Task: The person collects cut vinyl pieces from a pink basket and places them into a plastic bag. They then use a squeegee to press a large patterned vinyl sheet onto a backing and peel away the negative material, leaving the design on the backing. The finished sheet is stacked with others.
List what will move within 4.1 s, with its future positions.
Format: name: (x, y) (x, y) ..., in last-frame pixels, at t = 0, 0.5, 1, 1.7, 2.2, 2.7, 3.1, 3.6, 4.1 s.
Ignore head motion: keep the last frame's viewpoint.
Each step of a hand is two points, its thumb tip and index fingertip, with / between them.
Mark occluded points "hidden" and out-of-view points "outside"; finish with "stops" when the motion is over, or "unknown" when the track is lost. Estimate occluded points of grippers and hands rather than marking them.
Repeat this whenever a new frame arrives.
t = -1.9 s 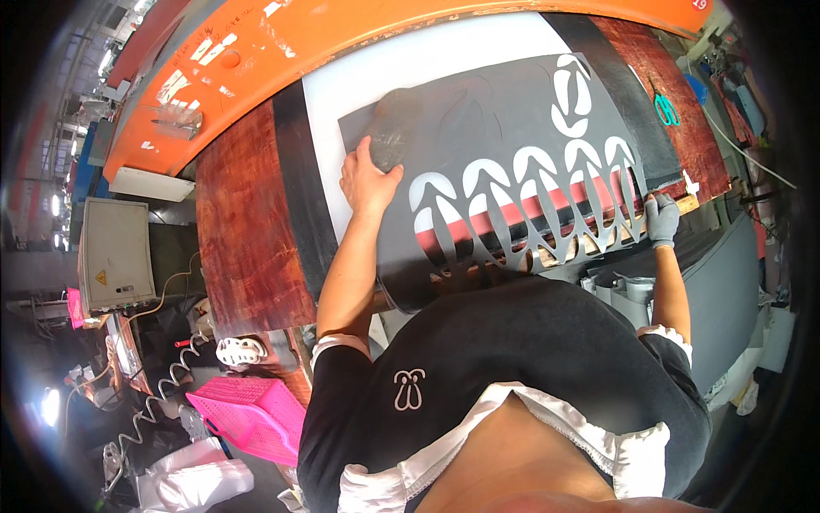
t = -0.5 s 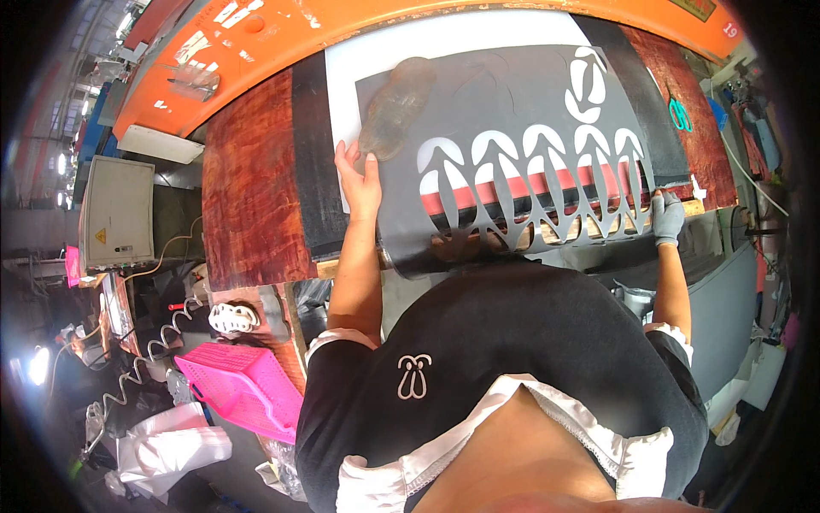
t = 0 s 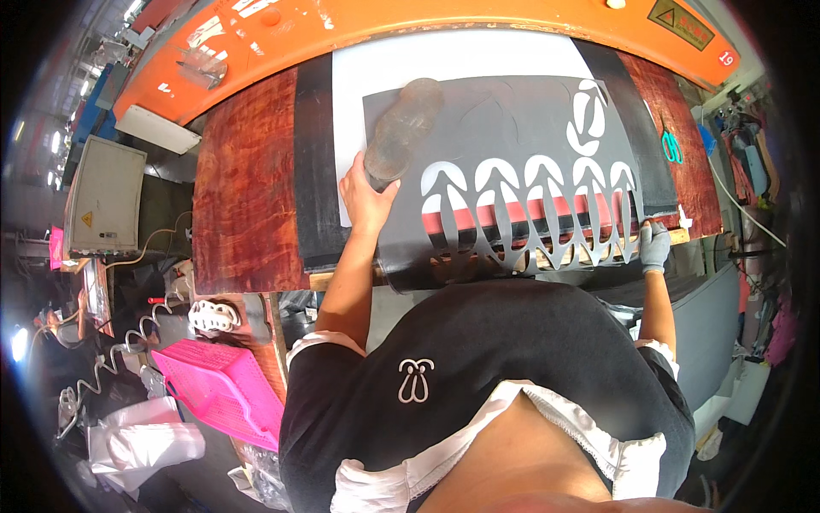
sole-shaped metal cutting die: (402, 131) (412, 116) (399, 120) (393, 132) (393, 132) (393, 132) (393, 132) (404, 113) (405, 116)
gray vinyl sheet with cutouts: (500, 173) (492, 171) (501, 167) (492, 165) (490, 161) (497, 156) (502, 149) (503, 143) (505, 142)
white cutting board: (468, 122) (468, 122) (468, 122) (468, 122) (464, 106) (460, 105) stops
left hand: (396, 184)/(357, 152) (421, 153)/(390, 114) (408, 153)/(377, 122) (348, 189)/(325, 183) (352, 195)/(336, 196) (345, 212)/(330, 211) (358, 205)/(334, 194) (429, 164)/(392, 127) (429, 163)/(394, 137)
right hand: (646, 223)/(645, 229) (616, 167)/(626, 152) (596, 158)/(604, 141) (596, 148)/(607, 135) (591, 147)/(604, 132) (526, 113)/(535, 89) (532, 91)/(544, 74) stops

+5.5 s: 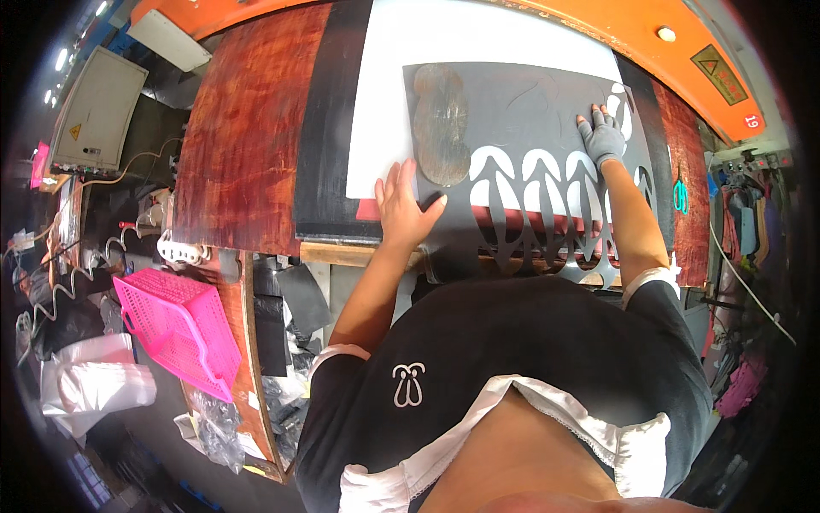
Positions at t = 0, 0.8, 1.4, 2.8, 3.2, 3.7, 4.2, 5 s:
sole-shaped metal cutting die: (441, 126) (441, 126) (441, 126) (441, 126) (441, 126) (441, 126) (420, 241) (266, 301)
gray vinyl sheet with cutouts: (528, 164) (519, 172) (519, 172) (519, 172) (519, 172) (519, 172) (519, 172) (498, 284)
red-brown wooden sliding press table: (243, 141) (260, 131) (257, 135) (235, 220) (232, 238) (227, 341) stops
left hand: (439, 199)/(407, 161) (407, 235)/(395, 198) (415, 237)/(400, 237) (391, 189)/(375, 196) (402, 194)/(383, 196) (381, 332)/(368, 325) (414, 365)/(404, 334) (283, 340)/(259, 327)
right hand: (580, 119)/(596, 107) (647, 232)/(657, 228) (638, 249)/(646, 250) (629, 274)/(637, 275) (634, 280)/(643, 280) (602, 366)/(613, 362) (502, 351)/(527, 339) (499, 354)/(523, 343)

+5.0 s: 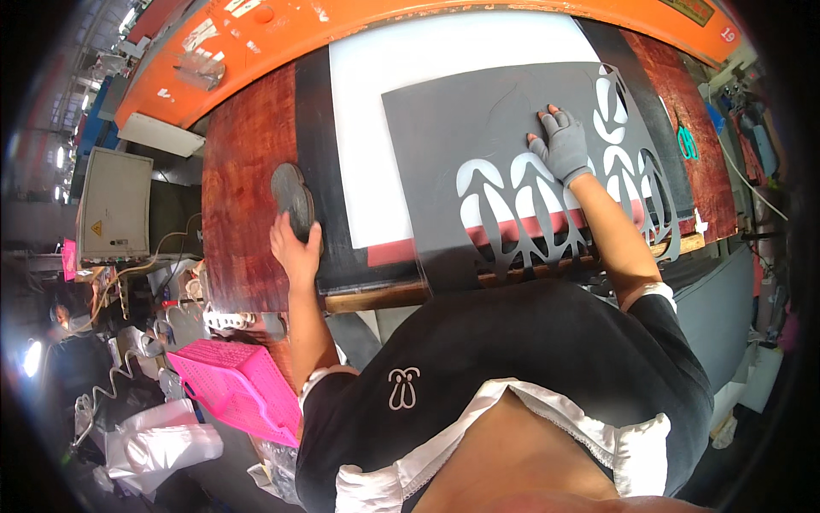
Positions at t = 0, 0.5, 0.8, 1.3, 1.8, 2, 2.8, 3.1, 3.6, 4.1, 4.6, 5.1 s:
gray vinyl sheet with cutouts: (525, 177) (519, 167) (542, 175) (564, 168) (547, 179) (549, 177) (542, 182) (543, 192) (532, 183) (527, 202) (521, 210) (529, 209)
bunch of gray cut vinyl pieces: hidden hidden hidden hidden (376, 88) (480, 91) (542, 97) (483, 73) (528, 144) (597, 129) (590, 161) (586, 177)
left hand: (315, 228)/(286, 212) (402, 113)/(390, 118) (456, 165)/(458, 154) (477, 192)/(464, 153) (376, 95)/(387, 102) (505, 130)/(471, 95) (557, 121)/(535, 106) (479, 74)/(472, 59) (536, 164)/(528, 150) (613, 175)/(599, 129) (598, 189)/(589, 158) (587, 195)/(581, 176)
right hand: (532, 136)/(543, 113) (527, 136)/(539, 114) (524, 117)/(513, 115) (500, 155)/(481, 158) (505, 196)/(494, 201) (497, 204)/(488, 205) (551, 150)/(540, 144) (552, 194)/(549, 191) (623, 128)/(611, 126) (588, 166)/(589, 144) (581, 194)/(576, 187) (583, 209)/(575, 193)

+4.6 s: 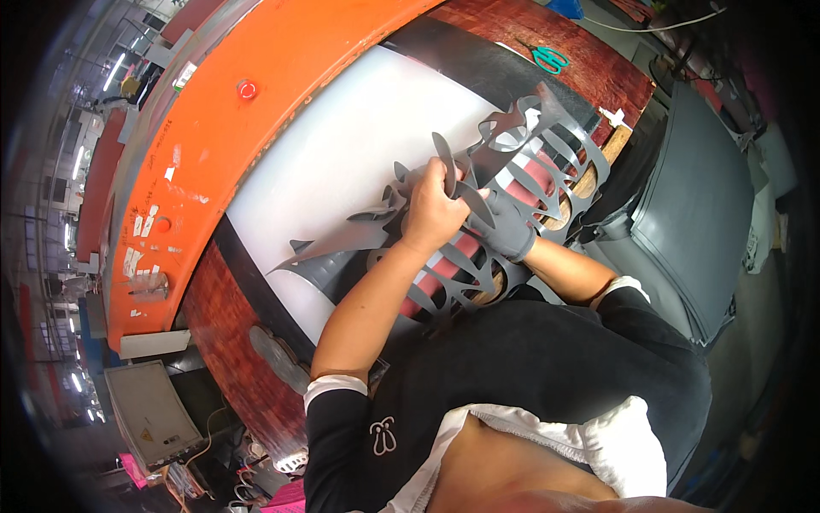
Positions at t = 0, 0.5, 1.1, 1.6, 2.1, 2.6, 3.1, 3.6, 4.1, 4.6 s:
gray vinyl sheet with cutouts: (468, 231) (474, 233) (478, 215) (502, 206) (475, 191) (434, 215) (445, 213) (441, 212) (444, 208) (451, 216)
bunch of gray cut vinyl pieces: (455, 180) (456, 214) (277, 176) (534, 160) (365, 159) (335, 216) (369, 199) (316, 197) (361, 184) (369, 186)
left hand: (481, 196)/(452, 179) (470, 214)/(451, 205) (261, 165)/(263, 159) (511, 200)/(482, 147) (402, 177)/(329, 132) (371, 216)/(328, 190) (384, 217)/(356, 198) (334, 194)/(320, 173) (380, 214)/(372, 179) (369, 235)/(387, 191)
right hand: (468, 213)/(460, 211) (480, 224)/(465, 215) (518, 217)/(511, 214) (510, 186)/(492, 185) (396, 155)/(372, 151) (380, 188)/(369, 168) (402, 175)/(398, 159) (412, 158)/(411, 159) (429, 168)/(426, 179) (439, 179)/(437, 185)

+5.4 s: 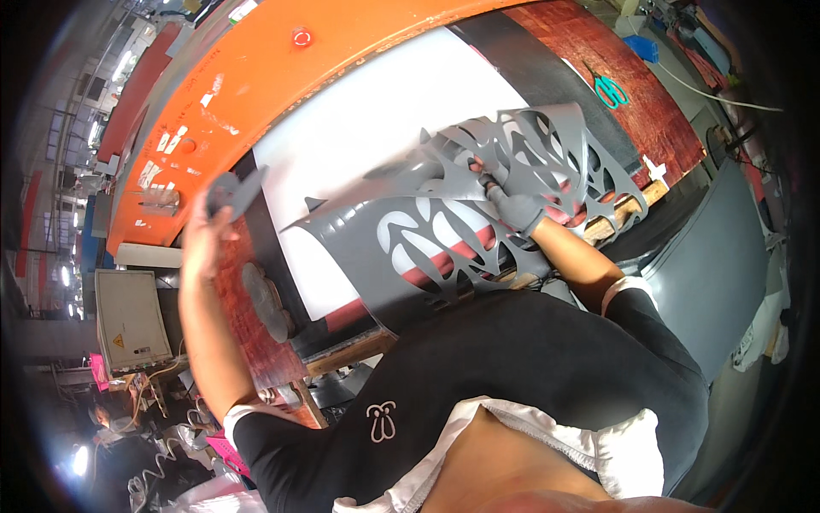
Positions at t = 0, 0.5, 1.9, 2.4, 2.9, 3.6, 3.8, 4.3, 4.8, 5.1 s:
gray vinyl sheet with cutouts: (468, 205) (468, 218) (503, 224) (485, 216) (476, 219) (495, 192) (494, 206) (522, 200) (504, 207) (492, 211)
bunch of gray cut vinyl pieces: (234, 195) (302, 198) stops
gray curved vinyl cutouts: hidden hidden hidden (341, 178) (414, 210) (390, 201) (375, 176) (465, 183) (301, 171) (313, 190)
left hand: (226, 208)/(216, 181) (290, 208)/(292, 180) (491, 142)/(486, 141) (334, 149)/(334, 144) (432, 225)/(425, 194) (368, 171)/(386, 171) (356, 146)/(363, 145) (458, 179)/(448, 160) (300, 161)/(279, 155) (366, 202)/(335, 165)
right hand: (487, 186)/(476, 164) (506, 245)/(483, 226) (517, 265)/(512, 231) (518, 241)/(508, 223) (528, 210)/(507, 208) (484, 176)/(472, 179) (489, 189)/(482, 205) (490, 169)/(481, 203) (516, 178)/(497, 178) (521, 176)/(506, 184)

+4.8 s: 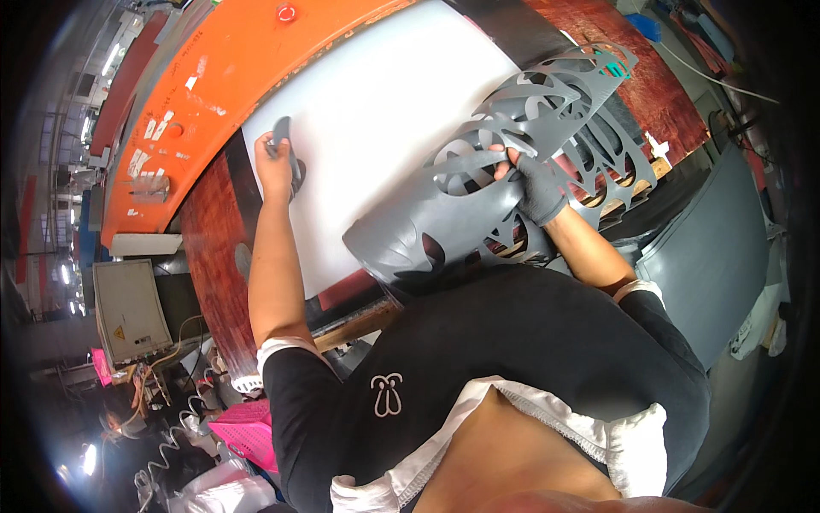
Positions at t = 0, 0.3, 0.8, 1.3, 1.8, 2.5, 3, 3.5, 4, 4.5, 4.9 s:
gray vinyl sheet with cutouts: (500, 180) (488, 184) (506, 179) (509, 177) (504, 180) (500, 179) (507, 160) (500, 155) (508, 173) (516, 159) (510, 155)
gray curved vinyl cutouts: (286, 147) (299, 164) stops
gray curved vinyl piece: hidden hidden hidden hidden hidden hidden hidden (381, 155) (298, 166) (300, 180) (300, 180)
left hand: (288, 137)/(266, 133) (356, 176)/(323, 140) (439, 199)/(423, 167) (441, 196)/(441, 165) (439, 191)/(448, 160) (442, 172)/(439, 162) (439, 176)/(417, 150) (373, 137)/(394, 143) (304, 156)/(277, 143) (440, 214)/(406, 170) (435, 196)/(405, 168)
right hand: (512, 150)/(492, 150) (517, 148)/(502, 156) (524, 151)/(515, 163) (521, 153)/(517, 169) (519, 152)/(515, 162) (525, 148)/(515, 153) (496, 171)/(462, 159) (488, 163)/(464, 157) (511, 173)/(497, 162) (510, 181)/(473, 163) (478, 171)/(465, 165)

